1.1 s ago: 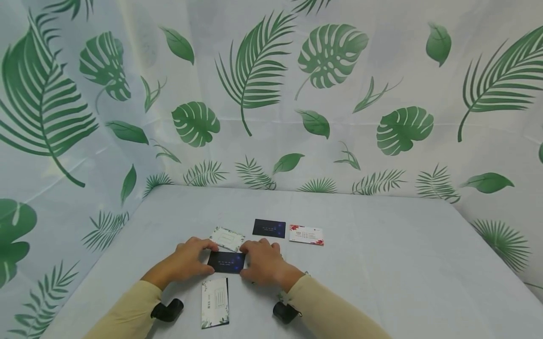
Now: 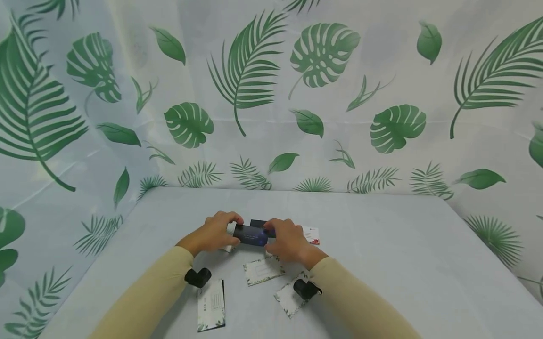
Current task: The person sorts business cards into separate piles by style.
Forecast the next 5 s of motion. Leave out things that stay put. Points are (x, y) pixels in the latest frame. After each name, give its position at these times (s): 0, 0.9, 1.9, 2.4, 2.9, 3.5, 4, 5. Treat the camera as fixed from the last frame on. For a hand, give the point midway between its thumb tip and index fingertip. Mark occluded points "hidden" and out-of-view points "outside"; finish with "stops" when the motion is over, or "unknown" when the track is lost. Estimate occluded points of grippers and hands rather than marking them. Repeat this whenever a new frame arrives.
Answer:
dark navy business card: (250, 235) (265, 228) stops
white card with green leaf border: (264, 270) (264, 270) (264, 270) (264, 270) (263, 268) (265, 268) (271, 259) (338, 239)
left hand: (251, 233) (265, 226) (264, 227) (259, 234) (262, 269) (261, 270) (270, 260) (333, 239)
right hand: (274, 235) (287, 227) (287, 229) (285, 241) (286, 263) (287, 265) (296, 256) (363, 240)

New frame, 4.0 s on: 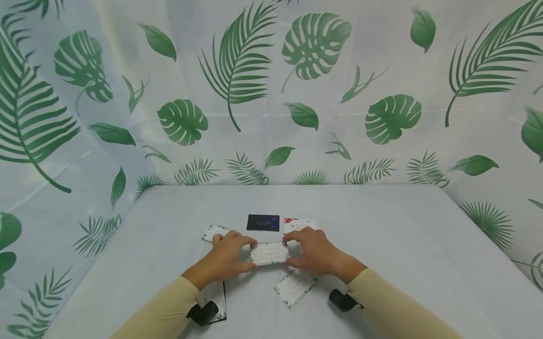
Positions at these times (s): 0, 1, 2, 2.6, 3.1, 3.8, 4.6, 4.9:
white card with green leaf border: (269, 253) (335, 231) stops
left hand: (268, 254) (331, 231) (334, 228) (334, 229) (329, 233) (305, 268) (302, 286) (299, 283)
right hand: (294, 250) (360, 232) (360, 230) (359, 228) (347, 231) (320, 264) (313, 277) (311, 276)

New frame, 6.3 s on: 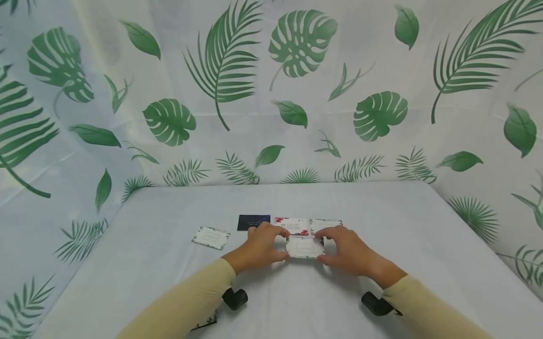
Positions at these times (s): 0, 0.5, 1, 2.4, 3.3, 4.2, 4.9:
white card with green leaf border: (305, 247) (325, 228) stops
white card with green leaf border: (210, 237) (210, 237) (210, 237) (210, 237) (210, 237) (212, 240) (226, 248)
left hand: (300, 246) (322, 227) (323, 225) (303, 239) (227, 233) (216, 236) (226, 246)
right hand: (325, 247) (344, 230) (345, 226) (333, 232) (270, 244) (237, 249) (248, 247)

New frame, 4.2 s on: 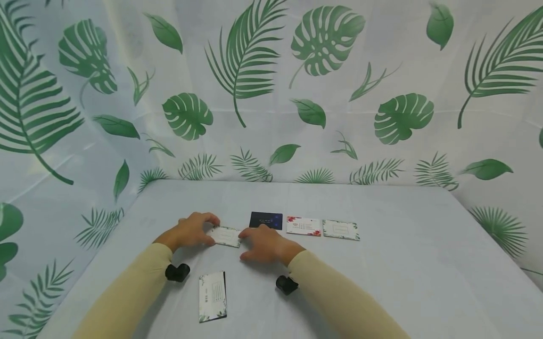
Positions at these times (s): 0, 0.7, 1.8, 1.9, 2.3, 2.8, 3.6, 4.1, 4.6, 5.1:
white card with green leaf border: (225, 236) (239, 246) (308, 237) (315, 235) (334, 229) (341, 228) stops
left hand: (228, 233) (238, 243) (302, 235) (309, 235) (329, 229) (337, 227) (337, 228) (333, 227) (309, 245) (263, 267)
right hand: (249, 247) (261, 245) (331, 237) (337, 236) (356, 229) (362, 228) (361, 229) (352, 228) (322, 240) (281, 273)

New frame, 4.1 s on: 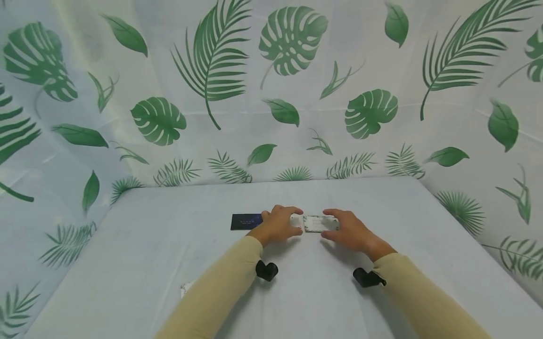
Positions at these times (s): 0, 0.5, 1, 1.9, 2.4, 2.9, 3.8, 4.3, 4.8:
white card with leafy corners: (185, 289) (185, 289) (185, 289) (193, 307) (204, 298) (210, 293) (249, 263) (291, 246) (316, 229)
left hand: (312, 222) (289, 242) (245, 268) (217, 286) (216, 289) (221, 285) (250, 261) (287, 249) (312, 230)
right hand: (330, 221) (301, 236) (262, 272) (217, 326) (234, 301) (239, 285) (275, 259) (312, 245) (338, 227)

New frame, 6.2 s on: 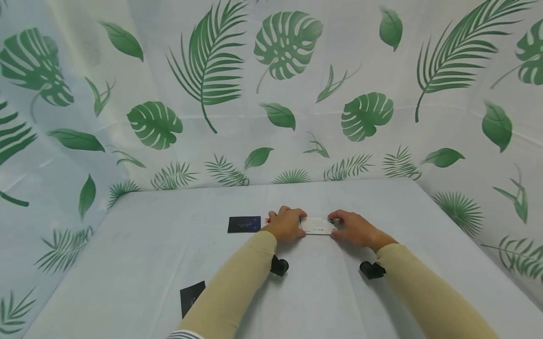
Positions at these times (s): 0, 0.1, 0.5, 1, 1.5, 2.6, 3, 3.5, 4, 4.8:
dark navy business card: (191, 297) (191, 297) (191, 297) (191, 297) (191, 297) (210, 296) (207, 297) (208, 313) (215, 314) (225, 294)
left hand: (315, 225) (315, 225) (308, 226) (274, 255) (224, 277) (220, 292) (219, 290) (222, 291) (234, 298) (233, 289)
right hand: (338, 225) (337, 226) (335, 224) (308, 245) (249, 309) (244, 292) (242, 290) (243, 290) (241, 294) (249, 281)

